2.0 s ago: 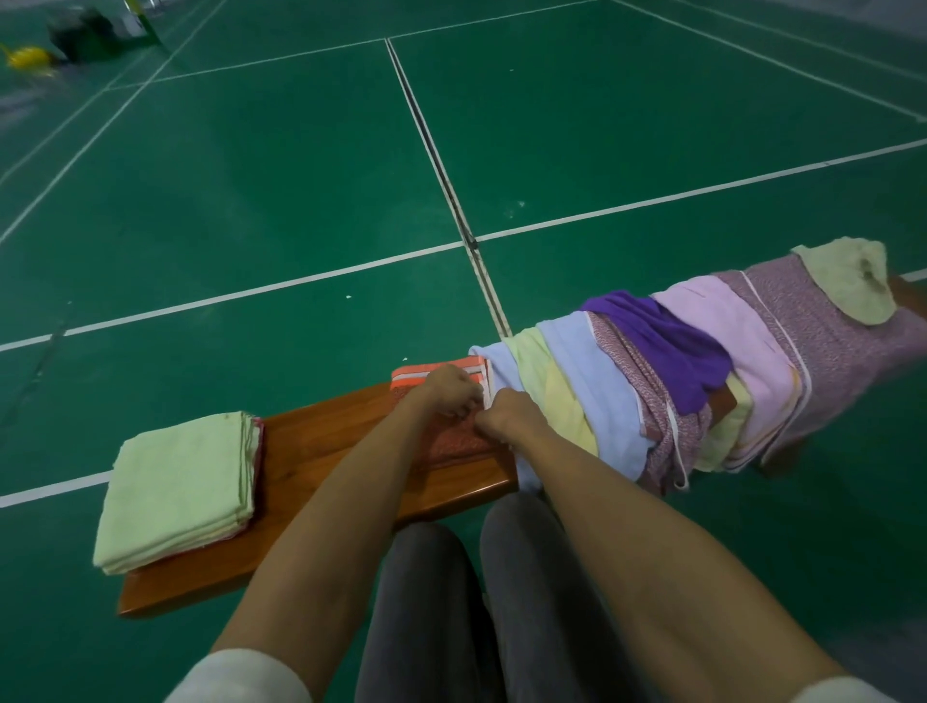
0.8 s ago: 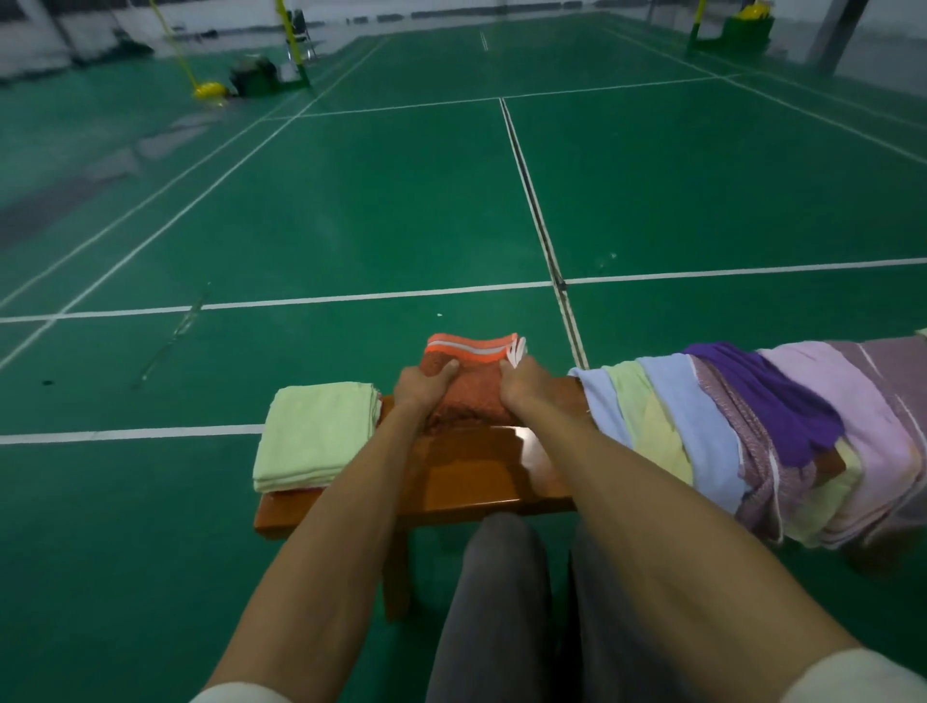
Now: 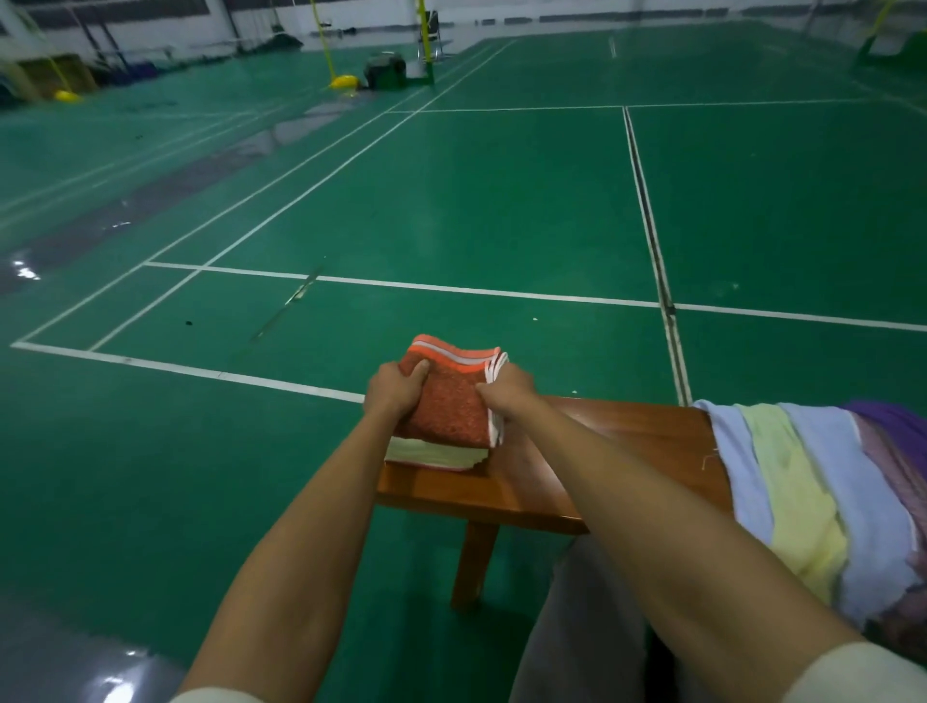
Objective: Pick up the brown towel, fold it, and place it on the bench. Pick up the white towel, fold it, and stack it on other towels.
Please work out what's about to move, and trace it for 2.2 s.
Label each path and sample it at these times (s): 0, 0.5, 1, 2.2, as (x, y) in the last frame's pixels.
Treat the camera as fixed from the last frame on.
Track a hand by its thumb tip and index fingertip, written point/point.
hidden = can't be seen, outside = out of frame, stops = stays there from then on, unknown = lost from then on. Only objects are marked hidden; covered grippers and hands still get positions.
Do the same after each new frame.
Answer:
left hand: (425, 361)/(412, 380) (424, 391)/(403, 389) (431, 395)/(428, 370) (490, 374)/(485, 359)
right hand: (474, 388)/(482, 382) (477, 402)/(487, 396) (438, 393)/(459, 368) (494, 381)/(504, 368)

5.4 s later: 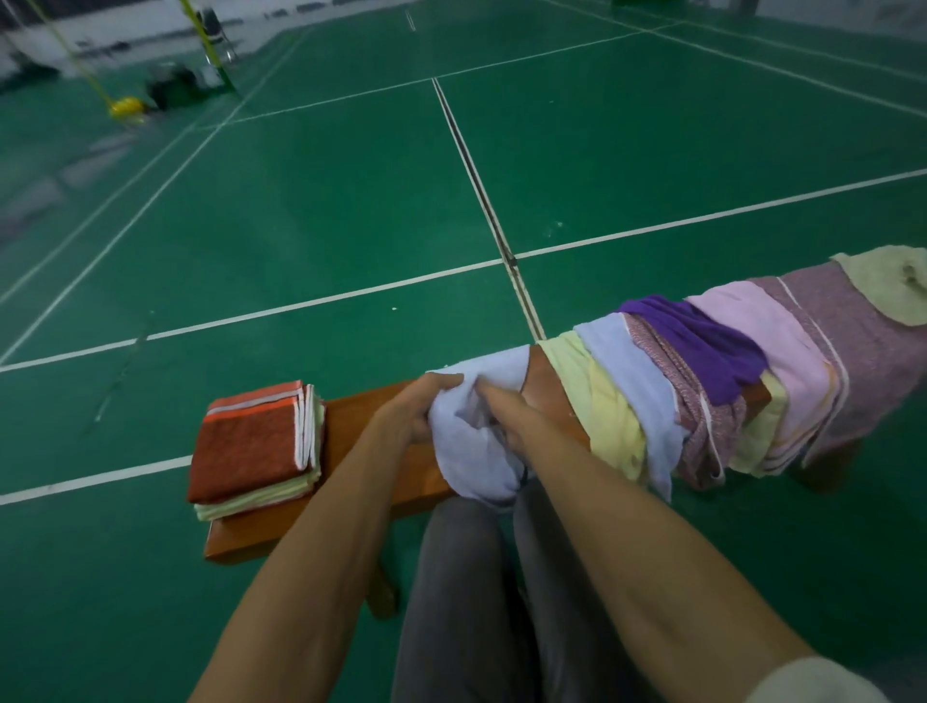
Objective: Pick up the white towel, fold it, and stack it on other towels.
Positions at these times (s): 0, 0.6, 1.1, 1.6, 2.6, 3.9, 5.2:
white striped towel: (477, 425) (440, 395) (400, 347) (404, 359) (384, 360) (383, 317) (388, 318)
left hand: (466, 382)/(474, 402) (398, 320)/(392, 330) (326, 270)/(322, 283) (280, 272)/(267, 267) (252, 277)/(249, 254) (226, 267)/(224, 253) (224, 257)/(215, 274)
right hand: (473, 383)/(471, 400) (462, 305)/(481, 315) (433, 232)/(447, 237) (472, 269)/(481, 250) (494, 318)/(487, 303) (501, 213)/(480, 195) (492, 176)/(481, 190)

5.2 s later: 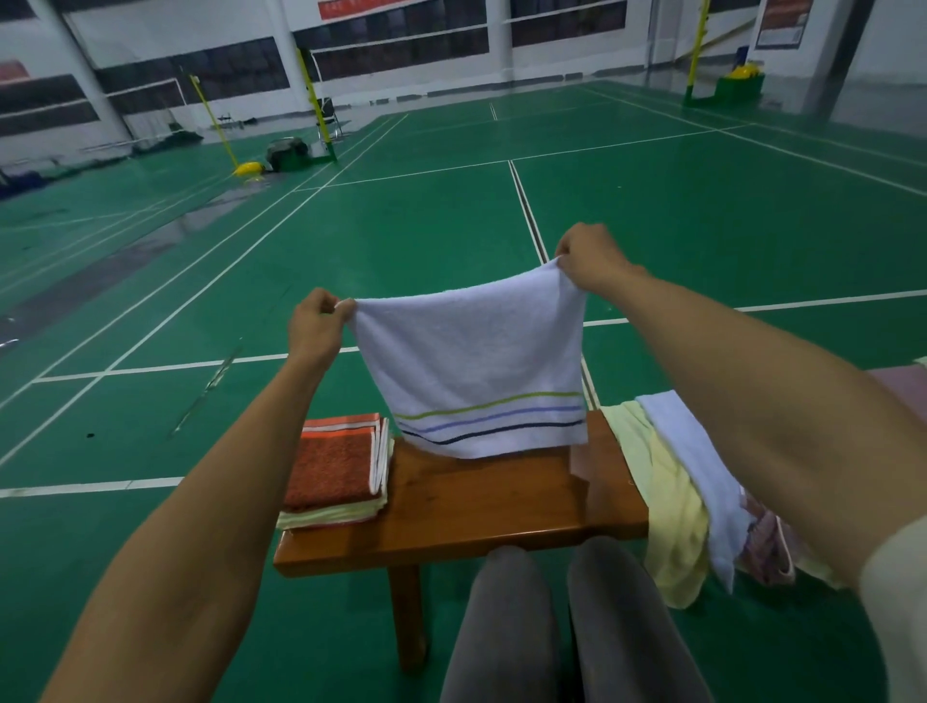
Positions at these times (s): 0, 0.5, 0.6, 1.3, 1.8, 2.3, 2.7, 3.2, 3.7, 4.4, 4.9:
white striped towel: (477, 367) (471, 361) (470, 367) (468, 360) (489, 345) (510, 438) (527, 493) (525, 477) (521, 463) stops
left hand: (351, 302)/(342, 315) (351, 301)/(340, 305) (353, 303)/(343, 308) (355, 306)/(346, 310) (386, 310)/(378, 316) (412, 416)/(403, 415) (418, 513)/(414, 513) (428, 435)/(420, 438) (428, 414)/(418, 420) (437, 416)/(429, 422) (459, 445)/(430, 451)
right hand: (577, 257)/(565, 267) (579, 256)/(578, 263) (573, 259)/(579, 271) (591, 283)/(574, 285) (599, 285)/(593, 278) (644, 381)/(633, 393) (662, 524)/(656, 530) (640, 464)/(636, 463) (632, 427)/(631, 433) (615, 420)/(618, 416) (488, 448)/(496, 448)

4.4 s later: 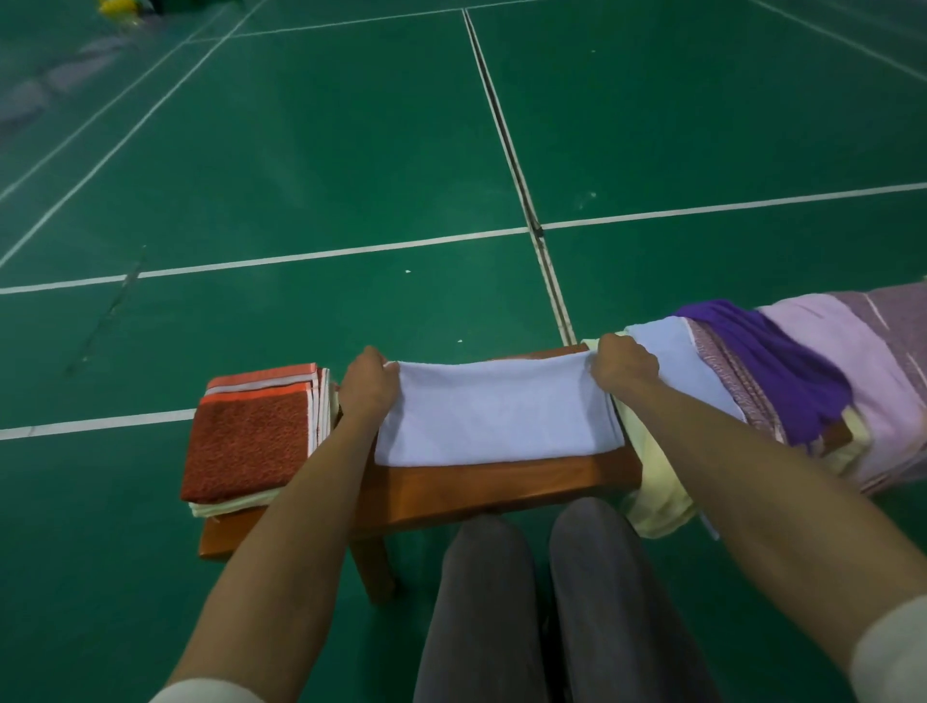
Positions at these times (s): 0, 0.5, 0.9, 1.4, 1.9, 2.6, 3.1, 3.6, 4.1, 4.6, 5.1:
white striped towel: (497, 412) (503, 410) (503, 407) (518, 405) (553, 407) (550, 406) (543, 407) (505, 422) (343, 384) (252, 429) (260, 417)
left hand: (391, 362)/(381, 370) (420, 395)/(385, 399) (421, 390)/(399, 398) (421, 362)/(406, 347) (511, 355)/(499, 334) (577, 374)/(569, 354) (527, 390)/(506, 401) (498, 400)/(480, 404) (314, 356)/(306, 367) (215, 407)/(198, 408) (229, 413)/(185, 408)
right hand: (606, 360)/(609, 354) (456, 401)/(466, 399) (379, 455)/(409, 393) (426, 396)/(437, 392) (521, 402)/(529, 419) (579, 437)/(596, 445) (556, 400)/(589, 386) (527, 401)/(540, 403) (378, 373)/(391, 357) (287, 410)/(316, 383) (301, 411)/(331, 379)

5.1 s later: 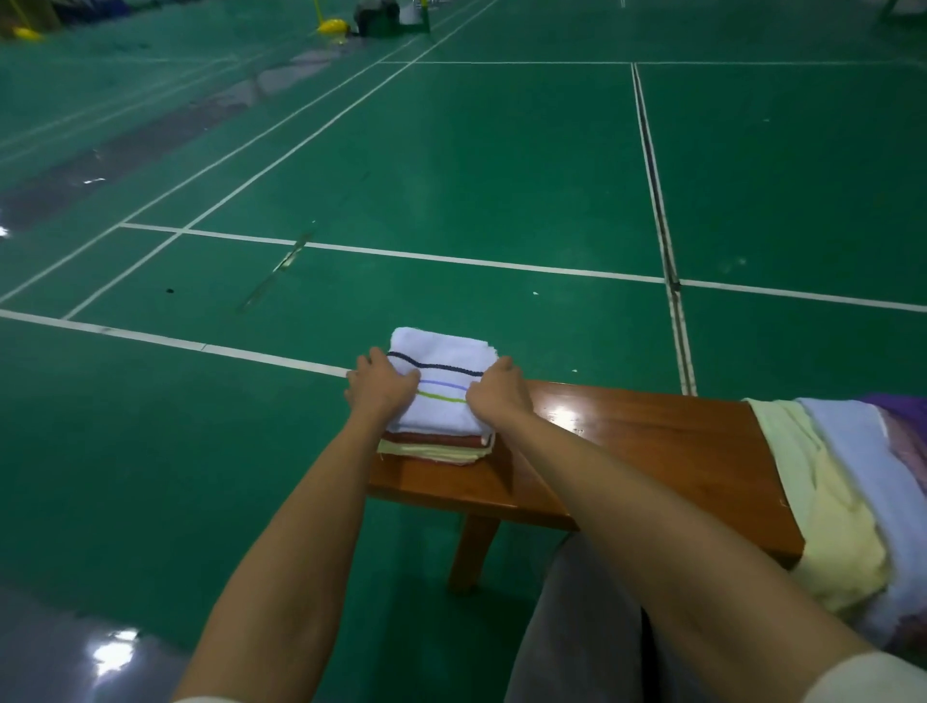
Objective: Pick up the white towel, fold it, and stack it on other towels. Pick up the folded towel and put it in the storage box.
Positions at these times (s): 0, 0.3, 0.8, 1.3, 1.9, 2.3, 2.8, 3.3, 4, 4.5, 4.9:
brown towel with orange border: (433, 439) (442, 442) (437, 435) (486, 396) (529, 271) outside outside outside hidden hidden hidden
white striped towel: (439, 383) (437, 388) (439, 385) (477, 343) (505, 244) (436, 6) outside outside hidden hidden hidden
stack of folded light green towels: (433, 452) (438, 454) (436, 448) (485, 406) (529, 285) (479, 7) outside outside hidden hidden hidden
left hand: (418, 371)/(380, 358) (431, 370)/(399, 400) (437, 371)/(406, 402) (461, 332)/(465, 353) (485, 235)/(492, 263) outside/(423, 58) outside outside unknown
right hand: (477, 387)/(504, 367) (432, 388)/(477, 394) (445, 381)/(446, 400) (491, 338)/(481, 352) (521, 229)/(508, 257) outside/(449, 44) outside outside unknown

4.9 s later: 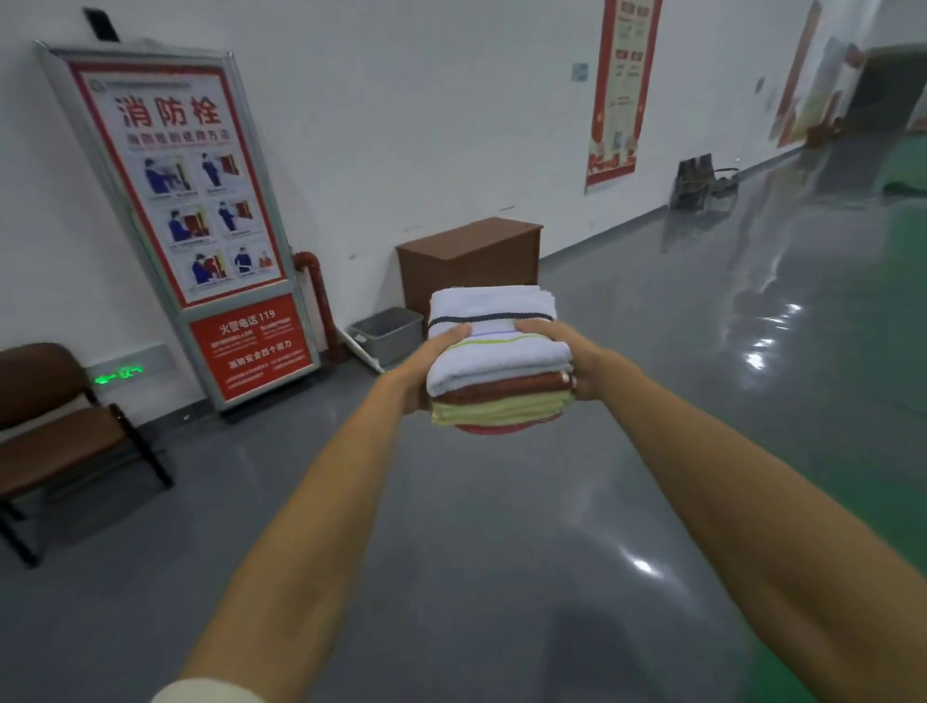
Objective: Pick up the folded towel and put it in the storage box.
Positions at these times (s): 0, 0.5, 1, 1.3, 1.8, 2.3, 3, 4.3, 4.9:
brown towel with orange border: (503, 386) (414, 289) (400, 251) (393, 235) (379, 217) (382, 217) (377, 231) (387, 317) (383, 341)
white striped towel: (495, 335) (409, 257) (394, 229) (387, 216) (375, 201) (377, 204) (370, 220) (378, 310) (376, 334)
stack of folded light green towels: (501, 409) (413, 303) (401, 260) (394, 243) (379, 223) (383, 221) (379, 232) (387, 317) (384, 342)
left hand: (476, 325)/(478, 351) (395, 247)/(399, 272) (383, 223)/(386, 239) (378, 210)/(380, 226) (367, 197)/(370, 209) (371, 197)/(369, 212) (365, 216)/(364, 227) (374, 307)/(372, 313) (371, 334)/(371, 338)
right hand: (513, 330)/(504, 353) (417, 249)/(415, 270) (401, 220)/(400, 239) (395, 208)/(395, 225) (379, 196)/(379, 211) (380, 197)/(379, 210) (373, 215)/(373, 223) (380, 305)/(379, 313) (378, 331)/(377, 336)

